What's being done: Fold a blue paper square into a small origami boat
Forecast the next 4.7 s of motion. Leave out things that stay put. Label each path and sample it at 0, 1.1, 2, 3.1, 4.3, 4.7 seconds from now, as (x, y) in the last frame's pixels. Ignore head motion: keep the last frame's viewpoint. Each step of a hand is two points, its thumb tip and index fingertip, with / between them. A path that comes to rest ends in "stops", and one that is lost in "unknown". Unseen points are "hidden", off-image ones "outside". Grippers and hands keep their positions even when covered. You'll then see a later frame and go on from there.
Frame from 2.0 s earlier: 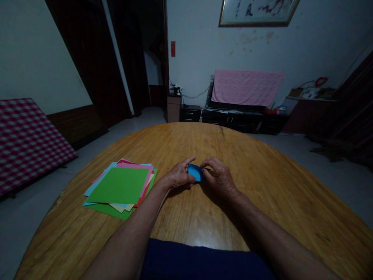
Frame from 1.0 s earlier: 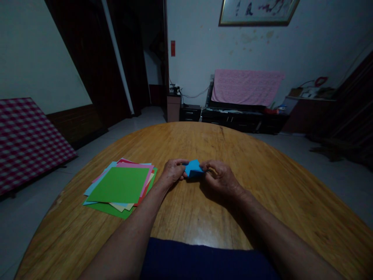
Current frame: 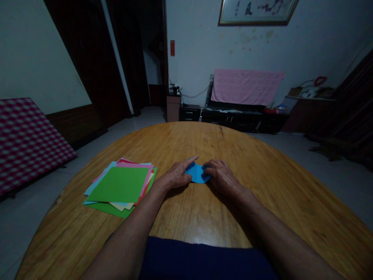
left hand: (190, 178)/(199, 158) (191, 181)/(196, 186) (193, 174)/(194, 179) (196, 173)/(196, 174) stops
right hand: (207, 177)/(203, 177) (209, 175)/(203, 173) (211, 188)/(202, 188) stops

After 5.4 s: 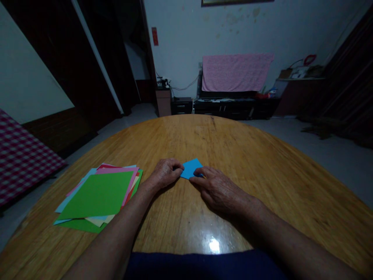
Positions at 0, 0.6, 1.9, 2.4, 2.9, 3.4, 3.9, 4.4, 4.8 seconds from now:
left hand: (180, 169)/(184, 171) (180, 169)/(184, 171) (181, 171)/(183, 171) (180, 171)/(184, 166) (180, 171)/(184, 166) (187, 175)/(183, 158) (178, 172)/(174, 152) (172, 171)/(173, 151) (180, 168)/(173, 150)
right hand: (203, 188)/(191, 185) (203, 187)/(191, 185) (195, 185)/(190, 187) (193, 185)/(187, 185) (191, 188)/(184, 183) (195, 189)/(189, 185) stops

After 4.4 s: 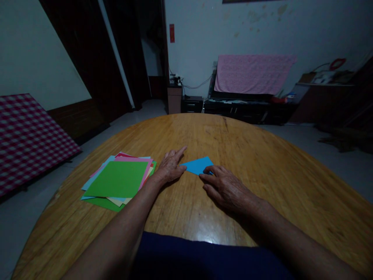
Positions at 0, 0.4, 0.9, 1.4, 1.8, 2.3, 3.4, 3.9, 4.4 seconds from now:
blue origami paper: (199, 166) (200, 165) (199, 165) (200, 165) (198, 165) (198, 171) (197, 177) (199, 177) (194, 171)
left hand: (183, 166)/(185, 147) (192, 164)/(186, 146) (184, 165)/(182, 148) (196, 169)/(189, 152) (195, 168)/(190, 152) (193, 167)/(191, 149) (191, 170)/(193, 163) stops
right hand: (207, 185)/(199, 179) (207, 185)/(199, 180) (206, 185)/(199, 181) (207, 185)/(199, 180) (203, 171)/(200, 173) (203, 167)/(201, 163) (201, 173)/(202, 174) (208, 192)/(200, 180) (200, 185)/(195, 182)

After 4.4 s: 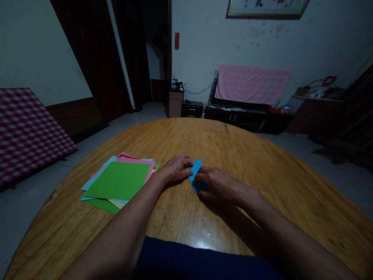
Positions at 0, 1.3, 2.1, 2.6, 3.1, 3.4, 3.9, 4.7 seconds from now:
right hand: (203, 190)/(198, 187) (202, 187)/(194, 183) (200, 177)/(198, 181) (202, 174)/(204, 179) (203, 174)/(203, 177) (203, 174)/(203, 177) (203, 174)/(203, 177) (205, 175)/(202, 172)

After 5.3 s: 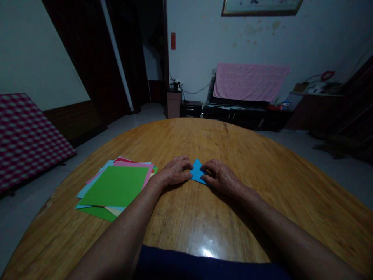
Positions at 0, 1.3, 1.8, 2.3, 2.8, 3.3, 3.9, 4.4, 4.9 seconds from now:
right hand: (205, 176)/(201, 172) (198, 176)/(196, 182) (194, 177)/(194, 177) (194, 177)/(194, 176) (194, 176)/(193, 175) (199, 178)/(195, 167) (209, 181)/(205, 161) (197, 179)/(194, 162) (206, 173)/(199, 158)

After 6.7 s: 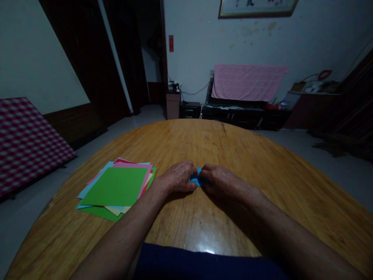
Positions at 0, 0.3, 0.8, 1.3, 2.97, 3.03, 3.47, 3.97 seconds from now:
left hand: (194, 184)/(195, 181) (195, 183)/(194, 182) (195, 182)/(194, 180) (195, 181)/(193, 180) (194, 180)/(192, 184) (194, 181)/(192, 183) (193, 179)/(191, 182) (191, 177)/(185, 183)

